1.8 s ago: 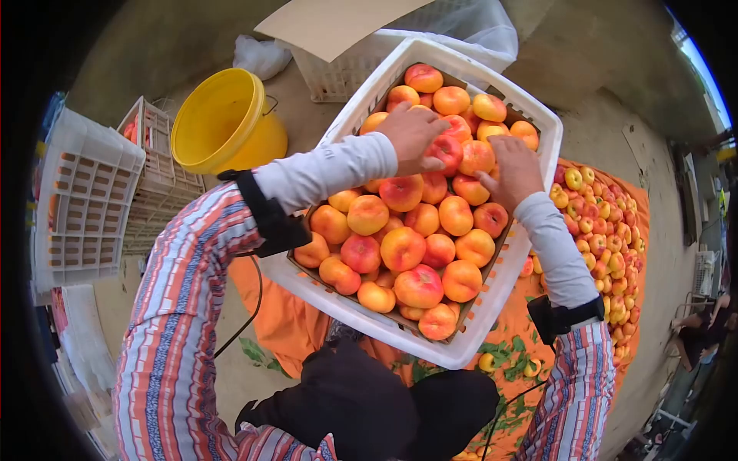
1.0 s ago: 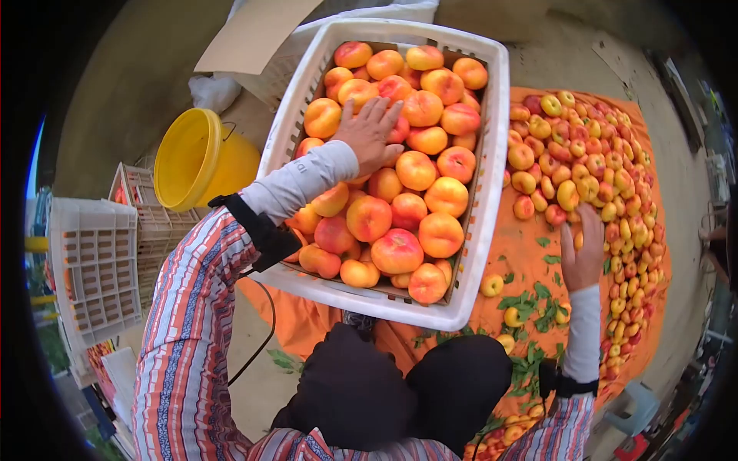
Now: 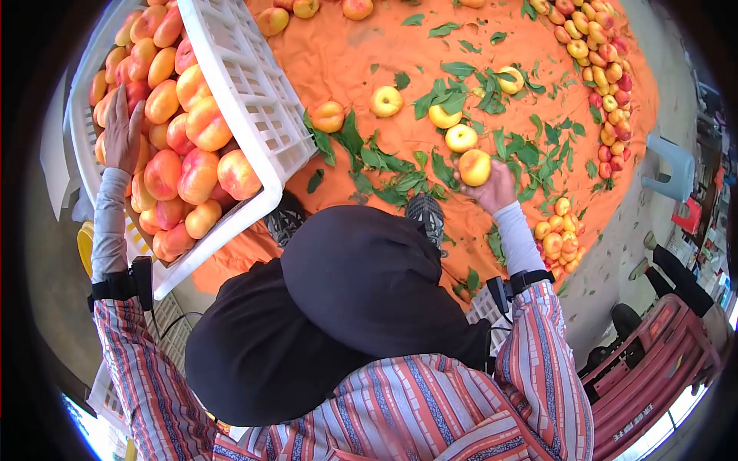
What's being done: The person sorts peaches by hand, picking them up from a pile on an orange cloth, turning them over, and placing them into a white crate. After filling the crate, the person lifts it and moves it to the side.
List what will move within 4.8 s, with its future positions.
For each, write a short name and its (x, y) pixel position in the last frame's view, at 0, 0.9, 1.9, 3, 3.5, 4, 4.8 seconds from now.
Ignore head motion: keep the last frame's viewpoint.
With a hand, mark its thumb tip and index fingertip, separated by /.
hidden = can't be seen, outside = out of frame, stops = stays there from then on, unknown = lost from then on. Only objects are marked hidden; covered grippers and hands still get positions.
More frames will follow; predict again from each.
yellow-orange peach: (475, 167) (158, 41) (177, 43) hidden (175, 51) stops
yellow-orange peach: (445, 114) (445, 114) (440, 117) (134, 66) (103, 74) (105, 70) hidden
yellow-orange peach: (386, 101) (386, 101) (386, 101) hidden hidden hidden (441, 113)
left hand: (138, 109)/(125, 86) (142, 108)/(117, 91) (179, 56)/(164, 25) (89, 121)/(109, 95) (94, 179)/(74, 175) (95, 178)/(72, 176) unknown
right hand: (487, 160)/(466, 154) (138, 16)/(156, 8) (419, 112)/(423, 96) (80, 108)/(94, 85) (82, 90)/(89, 73) (88, 90)/(88, 68) (434, 125)/(453, 106)

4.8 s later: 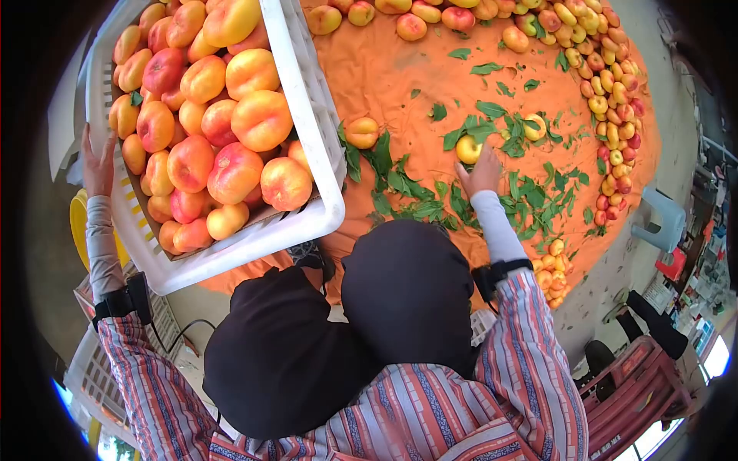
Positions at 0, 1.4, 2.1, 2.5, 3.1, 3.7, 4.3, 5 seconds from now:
yellow-orange peach: (468, 149) (100, 85) (98, 102) (95, 98) hidden hidden hidden hidden
yellow-orange peach: hidden hidden hidden hidden hidden hidden (483, 188) (483, 101)
right hand: (461, 160)/(482, 145) (88, 84)/(100, 66) (108, 100)/(96, 83) (124, 94)/(122, 61) (116, 55)/(119, 37) outside (498, 193)/(510, 181) (520, 78)/(463, 76)

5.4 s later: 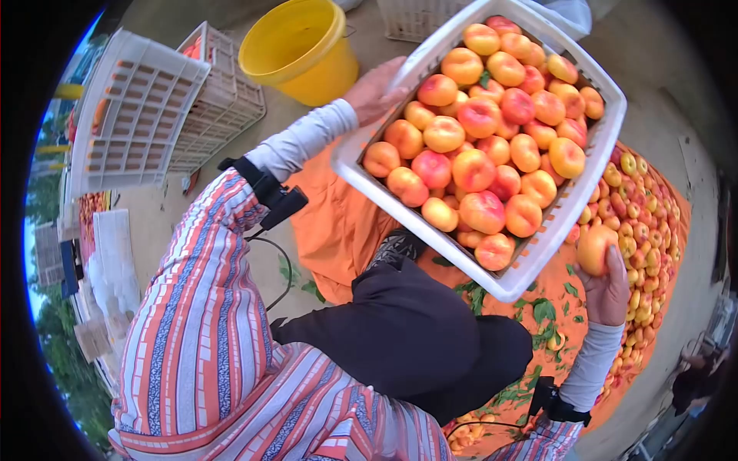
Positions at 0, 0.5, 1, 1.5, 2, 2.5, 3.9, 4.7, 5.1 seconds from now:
yellow-orange peach: (596, 250) (409, 137) (414, 132) (410, 135) stops
large yellow peach: hidden hidden hidden hidden hidden hidden (598, 192) (533, 241) (574, 273)
left hand: (408, 90)/(410, 60) (400, 85)/(400, 70) (403, 155)/(425, 122) (424, 174)/(451, 151) (480, 244)/(511, 228) (500, 275)/(512, 260) (494, 239)/(515, 223) (490, 239)/(514, 230) (498, 265)/(515, 270)
right hand: (616, 247)/(601, 231) (411, 137)/(422, 122) (598, 255)/(599, 243) (520, 328)/(526, 321) (511, 329)/(516, 323) (500, 337)/(506, 333) (598, 189)/(600, 183) (526, 262)/(553, 223) (563, 292)/(595, 263)

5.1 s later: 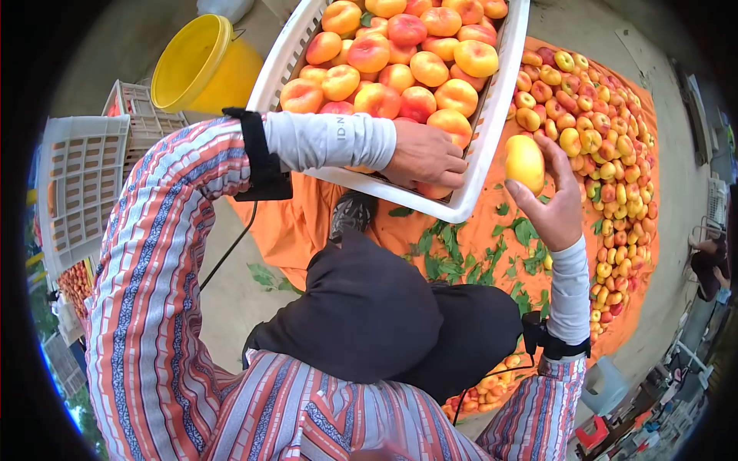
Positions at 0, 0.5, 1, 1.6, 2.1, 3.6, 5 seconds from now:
yellow-orange peach: (301, 97) (334, 88) (323, 96) (329, 98) (300, 100) stops
large yellow peach: (524, 165) (436, 175) stops
small orange peach: hidden hidden hidden hidden (455, 118) (507, 172) hidden
left hand: (433, 184)/(454, 183) (327, 77)/(338, 72) (304, 84)/(320, 81) (310, 88)/(322, 82) (411, 113)/(422, 90) (396, 161)/(429, 127) outside
right hand: (512, 183)/(539, 141) (437, 189)/(440, 148) (432, 173)/(444, 151) (442, 174)/(444, 146) (469, 83)/(444, 93) (482, 163)/(497, 155) (490, 18)/(483, 18)

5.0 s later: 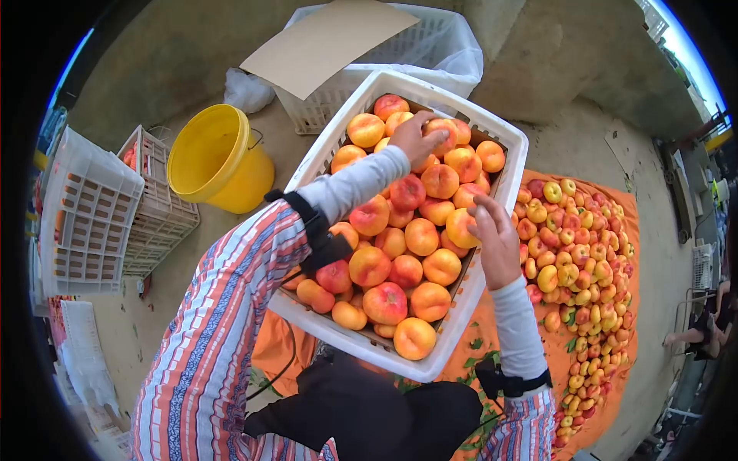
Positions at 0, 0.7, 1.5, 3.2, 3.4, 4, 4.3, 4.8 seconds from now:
white crate of peaches: (398, 225) (398, 225) (398, 225) (398, 225) (398, 225) (388, 207) (389, 210) (388, 236)
yellow bucket: (219, 159) (219, 159) (219, 159) (218, 192) stops
left hand: (448, 135)/(438, 121) (442, 144)/(434, 134) (436, 145)/(444, 127) (221, 244)/(211, 235) (219, 248)/(212, 232) (274, 273)/(256, 251) (308, 286)/(322, 295) (312, 306)/(319, 309)
right hand: (483, 209)/(478, 198) (503, 248)/(499, 233) (500, 259)/(510, 239) (488, 252)/(479, 259) (470, 309)/(475, 305) outside (497, 429)/(491, 419) (500, 130)/(511, 118)

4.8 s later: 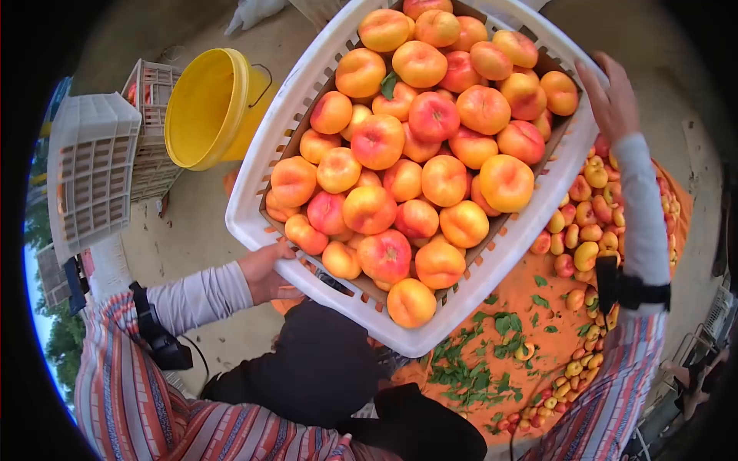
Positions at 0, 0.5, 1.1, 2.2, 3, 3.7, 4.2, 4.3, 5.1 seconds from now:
white crate of peaches: (413, 161) (425, 168) (450, 165) (446, 174) (382, 211) (414, 206) (366, 197) (363, 200) (370, 193)
left hand: (298, 253)/(309, 252) (302, 254)/(309, 256) (312, 268)/(306, 266) (310, 264)/(313, 273) (243, 266)/(248, 271) (244, 258)/(248, 266) (208, 231)/(220, 240) (211, 228)/(222, 239) (225, 290)/(218, 287)
right hand: (582, 68)/(598, 57) (495, 19)/(511, 15) (526, 43)/(507, 26) (493, 8)/(510, 10) (487, 89)/(503, 101) (528, 113)/(536, 119) (482, 60)/(498, 97) (482, 52)/(494, 95) (535, 119)/(519, 155)

